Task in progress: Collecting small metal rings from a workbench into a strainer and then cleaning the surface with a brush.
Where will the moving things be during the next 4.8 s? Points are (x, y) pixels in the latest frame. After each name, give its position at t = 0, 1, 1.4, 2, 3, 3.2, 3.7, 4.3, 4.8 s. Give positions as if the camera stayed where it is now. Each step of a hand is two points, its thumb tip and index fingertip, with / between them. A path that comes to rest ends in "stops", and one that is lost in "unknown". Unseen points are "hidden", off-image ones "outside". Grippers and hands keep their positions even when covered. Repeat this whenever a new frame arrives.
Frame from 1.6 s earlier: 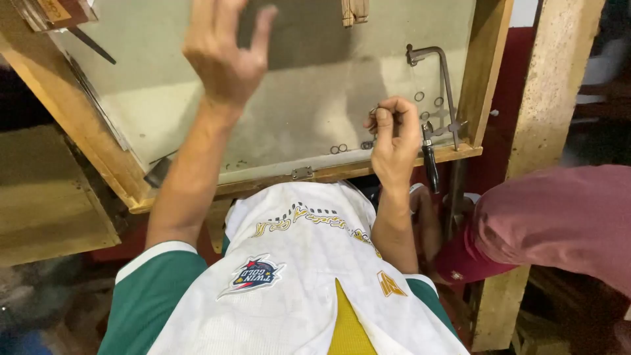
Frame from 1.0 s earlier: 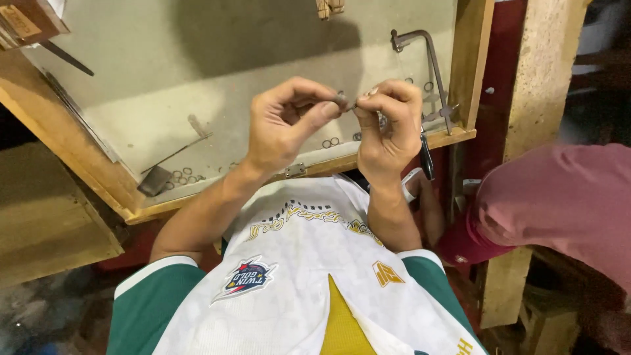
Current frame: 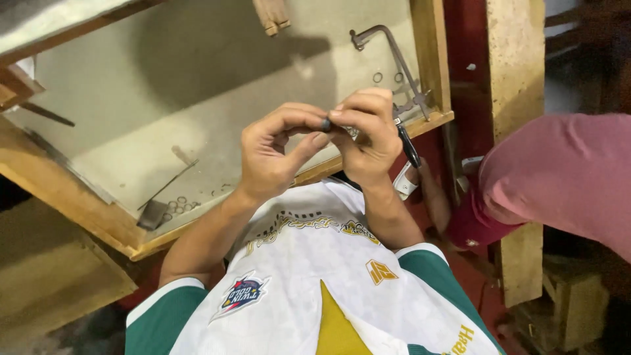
small dark metal ring: (327, 124) (340, 162) (339, 170) (335, 165) (276, 126) (272, 123) (279, 130) (279, 128) (274, 128)
left hand: (326, 135)/(322, 124) (337, 169)/(335, 166) (339, 176)/(334, 172) (336, 171)/(333, 167) (277, 130)/(274, 128) (272, 127)/(269, 126) (280, 135)/(277, 133) (280, 134)/(278, 131) (275, 134)/(273, 132)
right hand: (321, 131)/(329, 113) (328, 141)/(340, 150) (329, 151)/(339, 160) (325, 144)/(336, 152) (298, 179)/(298, 166) (379, 127)/(404, 112) (413, 9)/outside outside (328, 85)/(335, 92)

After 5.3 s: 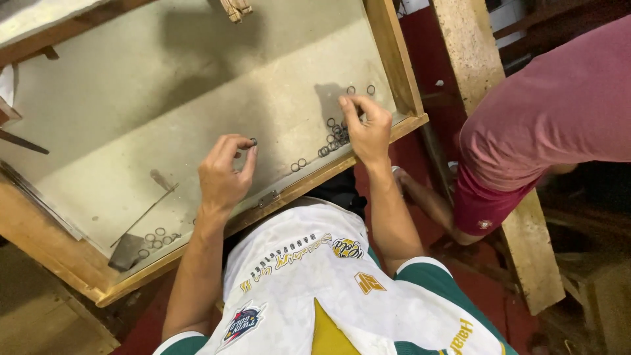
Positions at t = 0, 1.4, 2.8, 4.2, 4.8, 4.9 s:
red mesh strainer: hidden (568, 133) (276, 125) (227, 128) (243, 131) (244, 131)
small dark metal ring: (253, 142) (252, 141) (246, 137) (231, 127) (241, 132) (242, 134)
left hand: (255, 147)/(252, 145) (253, 145)/(251, 143) (241, 143)/(224, 141) (201, 143)/(199, 128) (214, 144)/(210, 123) (214, 145)/(213, 126)
right hand: (340, 99)/(337, 105) (487, 197)/(505, 152) (307, 148)/(294, 115) (378, 95)/(377, 89) (378, 96)/(378, 94) (378, 95)/(382, 85)

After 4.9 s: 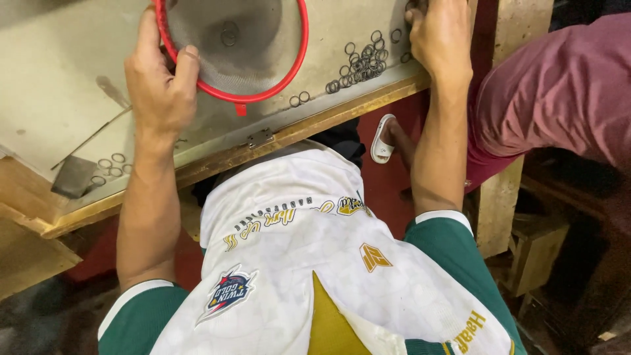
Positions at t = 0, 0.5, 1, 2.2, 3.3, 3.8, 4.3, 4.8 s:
red mesh strainer: (232, 34) (248, 40) (235, 33) (243, 40) (234, 35) (232, 33) (231, 34) (237, 36)
small dark metal ring: (229, 37) (242, 44) (232, 45) hidden hidden hidden hidden hidden
small dark metal ring: (411, 10) (277, 37) (235, 17) (241, 25) (225, 18) (221, 18) stops
small dark metal ring: hidden hidden (380, 42) (297, 32) (248, 42) (245, 43) stops
small dark metal ring: hidden hidden hidden hidden hidden hidden (411, 24) (362, 29)
left hand: (187, 49)/(184, 16) (202, 52)/(202, 20) (189, 47)/(187, 15) (196, 50)/(195, 16) (187, 47)/(187, 31) (184, 49)/(184, 17) (182, 49)/(178, 9) (186, 51)/(184, 26)
right hand: (416, 12)/outside (324, 31)/(300, 18) (387, 47)/(385, 36) (304, 37)/(298, 20) (378, 43)/(389, 37) (401, 23)/(395, 16) (416, 22)/(412, 13) (368, 23)/(374, 22)

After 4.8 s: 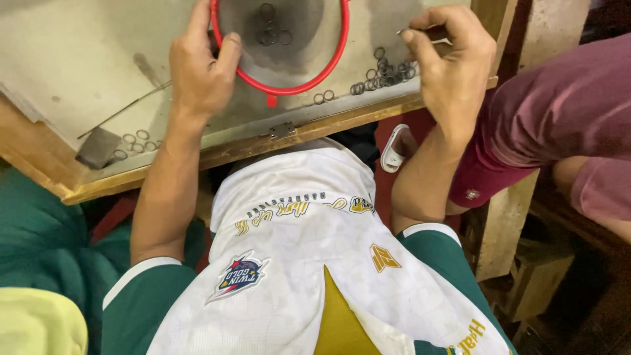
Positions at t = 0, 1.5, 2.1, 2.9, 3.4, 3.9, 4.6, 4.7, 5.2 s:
small dark metal ring: hidden hidden (385, 62) (397, 28) hidden hidden hidden hidden hidden
small dark metal ring: hidden hidden hidden hidden (429, 54) (427, 56) (301, 36) (301, 36) hidden
left hand: (231, 36)/(232, 13) (233, 35)/(230, 30) (226, 35)/(218, 45) (229, 38)/(221, 41) (232, 38)/(231, 34) (227, 36)/(227, 5) (236, 40)/(231, 36) (235, 39)/(231, 35) (229, 37)/(229, 23)
right hand: (410, 27)/(417, 27) (356, 34)/(376, 41) (386, 69)/(398, 60) (399, 28)/(411, 32) (476, 26)/(461, 34) (430, 59)/(440, 52) (393, 24)/(405, 19) (409, 21)/(419, 23) unknown

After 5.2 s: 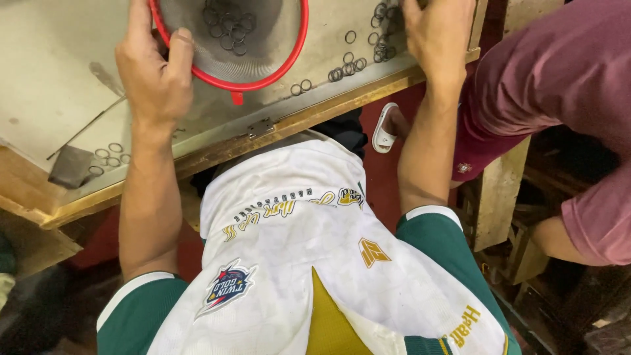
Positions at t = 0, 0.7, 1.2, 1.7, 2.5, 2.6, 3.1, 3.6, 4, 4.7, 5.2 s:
small dark metal ring: hidden (395, 4) (281, 17) hidden hidden hidden hidden hidden hidden hidden hidden
small dark metal ring: hidden hidden hidden hidden (392, 10) (358, 16) hidden hidden hidden hidden hidden
left hand: (179, 30)/(177, 15) (179, 28)/outside (189, 31)/(184, 26) (184, 32)/(180, 13) (184, 33)/(179, 4) (188, 33)/(183, 21) (187, 34)/(184, 20) (183, 33)/(182, 7) (185, 33)/outside (185, 36)/(181, 4) (183, 33)/outside

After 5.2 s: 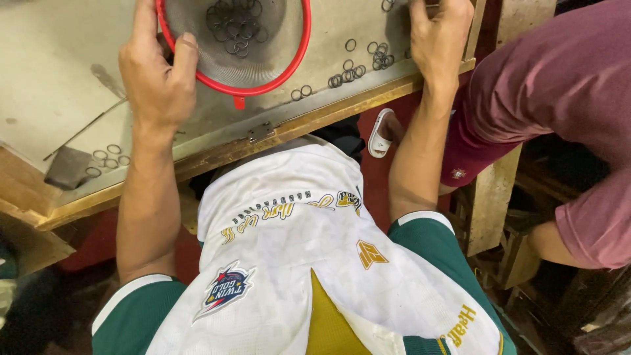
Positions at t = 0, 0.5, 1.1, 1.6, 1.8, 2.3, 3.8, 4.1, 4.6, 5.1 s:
small bunch of dark metal rings: (382, 15) (387, 4) (270, 33) hidden hidden hidden hidden hidden hidden hidden
small bunch of dark metal rings: (382, 59) (382, 59) (382, 59) (382, 59) (382, 59) (382, 59) (403, 14) (413, 9) (369, 20) (255, 30)
left hand: (184, 37)/outside (183, 35)/(178, 28) (189, 39)/(186, 21) (182, 37)/(179, 21) (180, 34)/(178, 24) (184, 34)/(179, 34) (180, 35)/(176, 34) (180, 36)/(174, 30) (184, 36)/(179, 39) (186, 38)/(181, 19)
right hand: outside/(414, 4) outside (289, 27)/(278, 2) (393, 15)/(402, 3) (385, 23)/(392, 11) (388, 18)/(391, 15) (400, 11)/(412, 2) outside (395, 9)/(377, 1) (305, 28)/(276, 4)

